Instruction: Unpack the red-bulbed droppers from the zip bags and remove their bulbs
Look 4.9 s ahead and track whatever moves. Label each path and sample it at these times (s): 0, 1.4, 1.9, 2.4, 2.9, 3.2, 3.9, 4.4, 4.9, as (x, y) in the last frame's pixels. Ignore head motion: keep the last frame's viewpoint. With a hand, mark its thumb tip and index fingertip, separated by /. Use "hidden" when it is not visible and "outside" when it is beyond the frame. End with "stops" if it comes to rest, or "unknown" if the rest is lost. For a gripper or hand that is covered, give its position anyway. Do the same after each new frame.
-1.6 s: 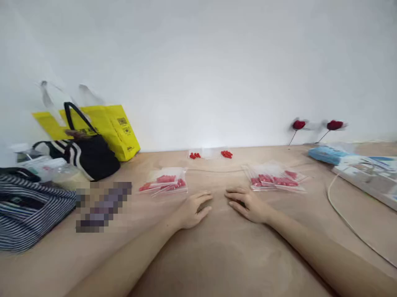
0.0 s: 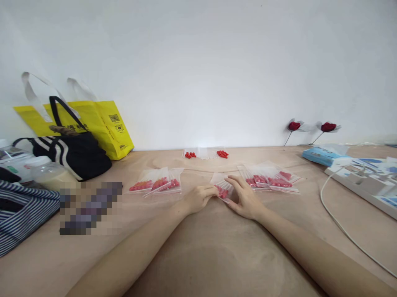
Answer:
clear zip bag: (221, 186) (216, 185) (214, 182) (213, 182) (213, 180) (213, 180) (212, 180) (212, 181) (212, 187)
left hand: (214, 194)/(221, 200) (212, 187)/(203, 181) (213, 187)/(204, 180) (215, 190)/(208, 182) (213, 190)/(209, 182) (207, 191)/(209, 185) (211, 193)/(214, 196) (213, 198)/(215, 201) (215, 207)/(215, 185)
right hand: (227, 200)/(224, 180) (204, 199)/(208, 190) (211, 190)/(212, 194) (214, 190)/(214, 194) (213, 191)/(210, 193) (217, 190)/(213, 193) (215, 193)/(212, 193) (217, 189)/(216, 194) (224, 195)/(216, 198)

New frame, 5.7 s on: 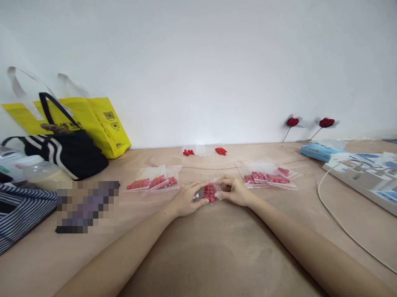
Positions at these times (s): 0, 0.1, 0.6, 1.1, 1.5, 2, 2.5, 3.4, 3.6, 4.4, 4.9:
red-bulbed droppers: hidden hidden hidden (219, 190) (224, 189) (222, 191) (224, 187) (240, 174) (230, 172) (226, 179) (224, 177)
left hand: (208, 200)/(212, 185) (208, 200)/(211, 185) (207, 197)/(210, 185) (207, 197)/(211, 183) (206, 199)/(209, 184) (203, 197)/(207, 184) (199, 194)/(201, 185) (199, 195)/(201, 187) (200, 195)/(201, 187) (200, 195)/(201, 186) (202, 199)/(203, 186)
right hand: (215, 195)/(212, 187) (214, 197)/(209, 189) (211, 201)/(210, 191) (209, 204)/(206, 194) (217, 196)/(214, 194) (213, 200)/(210, 187) (222, 193)/(218, 187) (237, 177)/(237, 176) (229, 175)/(228, 174) (224, 180)/(225, 180) (211, 196)/(214, 195)

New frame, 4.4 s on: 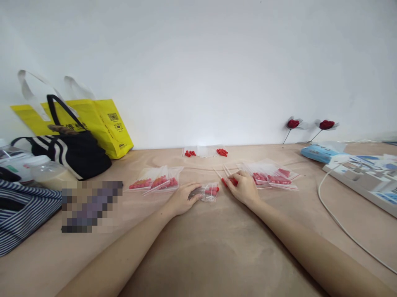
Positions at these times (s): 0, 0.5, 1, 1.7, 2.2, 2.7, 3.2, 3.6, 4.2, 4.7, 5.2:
clear zip bag: (207, 193) (207, 194) (208, 195) (207, 195) (206, 195) (179, 170) (173, 167) stops
clear zip bag: (159, 180) (159, 180) (159, 180) (159, 180) (159, 180) (159, 180) (159, 181) (159, 182) (187, 187) (199, 190) (199, 189)
red-bulbed droppers: (213, 191) (215, 191) (226, 187) (237, 174) stops
left hand: (202, 195)/(203, 186) (204, 199)/(205, 187) (204, 200)/(205, 188) (200, 189)/(202, 185) (194, 186)/(192, 186) (166, 169)/(166, 166) (168, 187)/(161, 185) (168, 187)/(164, 185) (194, 191)/(191, 199) (218, 201)/(215, 196) (208, 202)/(211, 205)
right hand: (226, 180)/(227, 181) (213, 196)/(216, 195) (224, 191)/(223, 189) (236, 174)/(234, 174) (232, 179)/(230, 178) (220, 203)/(215, 195) (219, 203)/(216, 200) (220, 203)/(216, 202) (219, 203)/(216, 203) (222, 197)/(222, 197) (220, 202)/(215, 202)

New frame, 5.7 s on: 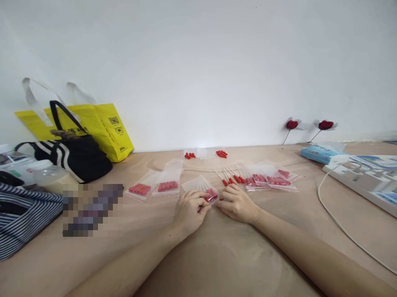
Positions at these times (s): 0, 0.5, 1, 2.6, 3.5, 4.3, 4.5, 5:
clear zip bag: (200, 191) (201, 191) (201, 191) (200, 191) (209, 200) stops
left hand: (208, 207)/(210, 210) (210, 204)/(211, 208) (208, 207)/(210, 210) (204, 202)/(212, 194) (201, 204)/(203, 202) (202, 205)/(209, 192) stops
right hand: (217, 205)/(218, 207) (214, 202)/(217, 205) (216, 207)/(217, 209) (210, 209)/(212, 217) (222, 199)/(220, 199) (217, 203)/(215, 197) (217, 202)/(217, 198) (220, 204)/(208, 201)

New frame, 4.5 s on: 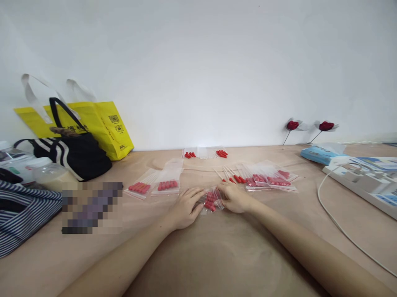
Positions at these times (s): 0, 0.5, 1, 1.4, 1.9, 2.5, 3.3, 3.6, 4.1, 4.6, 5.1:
red-bulbed droppers: hidden hidden (219, 195) (223, 194) (223, 189) (235, 169) (221, 173) (221, 174) (221, 177) stops
right hand: (217, 202)/(217, 197) (220, 204)/(208, 201) (221, 205)/(212, 195) (220, 202)/(215, 199) (219, 194)/(218, 191) (236, 170)/(234, 169) (220, 181)/(217, 182) (221, 183)/(220, 181) (221, 201)/(215, 200) (216, 199)/(217, 192) (211, 209)/(213, 207)

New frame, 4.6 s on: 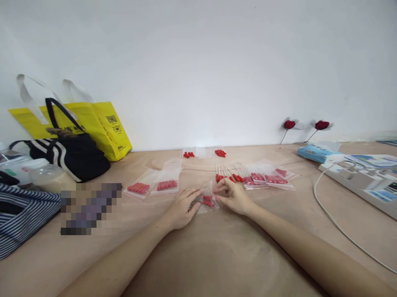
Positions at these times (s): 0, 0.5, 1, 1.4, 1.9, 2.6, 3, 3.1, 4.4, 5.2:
clear zip bag: (207, 200) (207, 200) (206, 201) (207, 200) (208, 200) (206, 199) (210, 200) (208, 200) (147, 175) (156, 181)
zip bag of droppers: (167, 184) (167, 184) (167, 184) (167, 184) (167, 184) (167, 184) (167, 184) (167, 184) (167, 184) (189, 188)
zip bag of droppers: (140, 186) (140, 186) (140, 186) (140, 186) (140, 186) (140, 186) (140, 186) (140, 186) (143, 187) (186, 195)
red-bulbed droppers: (207, 200) (208, 201) (213, 200) (216, 193) (249, 175) (235, 173) stops
left hand: (199, 203)/(204, 192) (199, 204)/(205, 192) (200, 204)/(205, 193) (200, 205)/(204, 190) (199, 205)/(206, 192) (214, 219)/(219, 204) (205, 203)/(207, 195) (198, 199)/(198, 191) (147, 177)/(139, 179) (179, 177)/(179, 180)
right hand: (215, 198)/(217, 190) (210, 208)/(212, 206) (215, 205)/(214, 202) (216, 194)/(213, 193) (253, 174)/(254, 173) (238, 182)/(230, 178) (228, 193)/(227, 190) (221, 201)/(224, 200) (224, 196)/(226, 199) (222, 201)/(225, 203)

